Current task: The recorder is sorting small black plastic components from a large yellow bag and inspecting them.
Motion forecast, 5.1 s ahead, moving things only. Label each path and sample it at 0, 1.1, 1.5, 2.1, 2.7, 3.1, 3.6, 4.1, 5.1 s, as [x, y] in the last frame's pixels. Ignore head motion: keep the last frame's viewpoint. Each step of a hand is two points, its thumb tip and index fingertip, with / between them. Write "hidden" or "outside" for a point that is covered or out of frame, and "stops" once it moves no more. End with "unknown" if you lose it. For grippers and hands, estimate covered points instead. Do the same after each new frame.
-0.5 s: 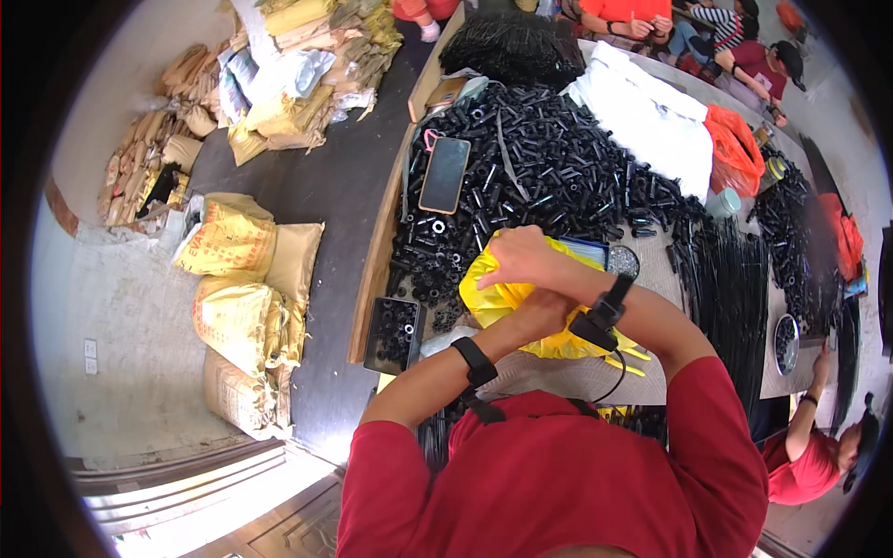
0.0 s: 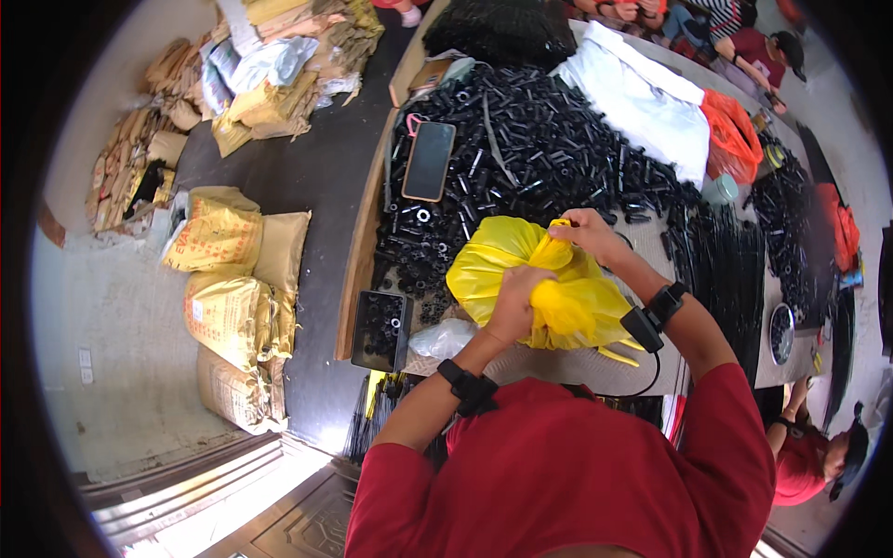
left hand: [549, 300]/[557, 281] [531, 257]/[533, 243] [532, 266]/[534, 250] [540, 257]/[541, 244] [537, 244]/[547, 246] [540, 251]/[545, 250] [544, 246]/[547, 219] [539, 282]/[544, 246] [534, 298]/[543, 260]
right hand: [549, 236]/[553, 239] [532, 286]/[550, 256] [558, 269]/[578, 242] [557, 268]/[575, 252] [564, 264]/[582, 259] [531, 288]/[549, 274] [544, 273]/[552, 271] [545, 262]/[546, 264] [533, 304]/[538, 317]

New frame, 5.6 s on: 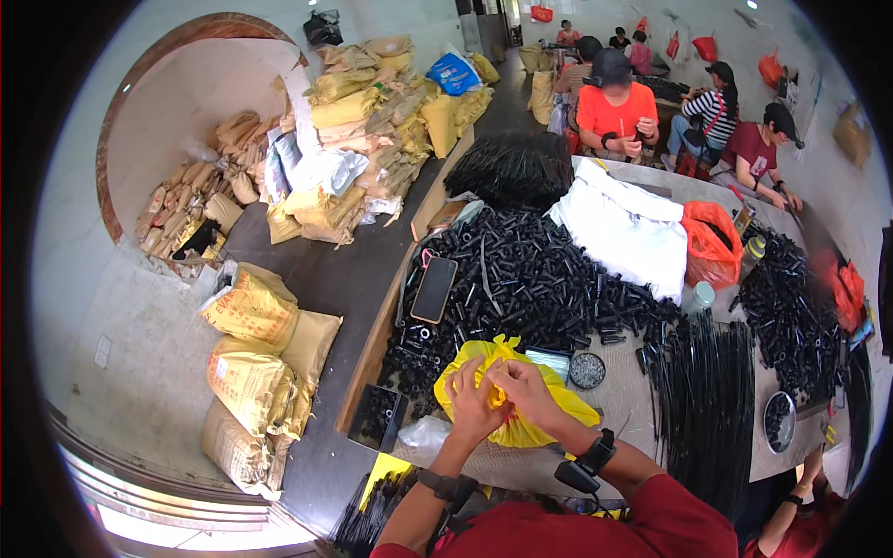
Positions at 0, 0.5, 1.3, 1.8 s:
yellow plastic bag: [505, 393] [502, 391] [506, 371] [535, 419]
left hand: [508, 399]/[499, 368] [494, 392]/[498, 378] [494, 396]/[511, 382] [504, 466]/[529, 461]
right hand: [495, 373]/[497, 386] [507, 417]/[527, 372] [524, 388]/[536, 376] [562, 463]/[575, 455]

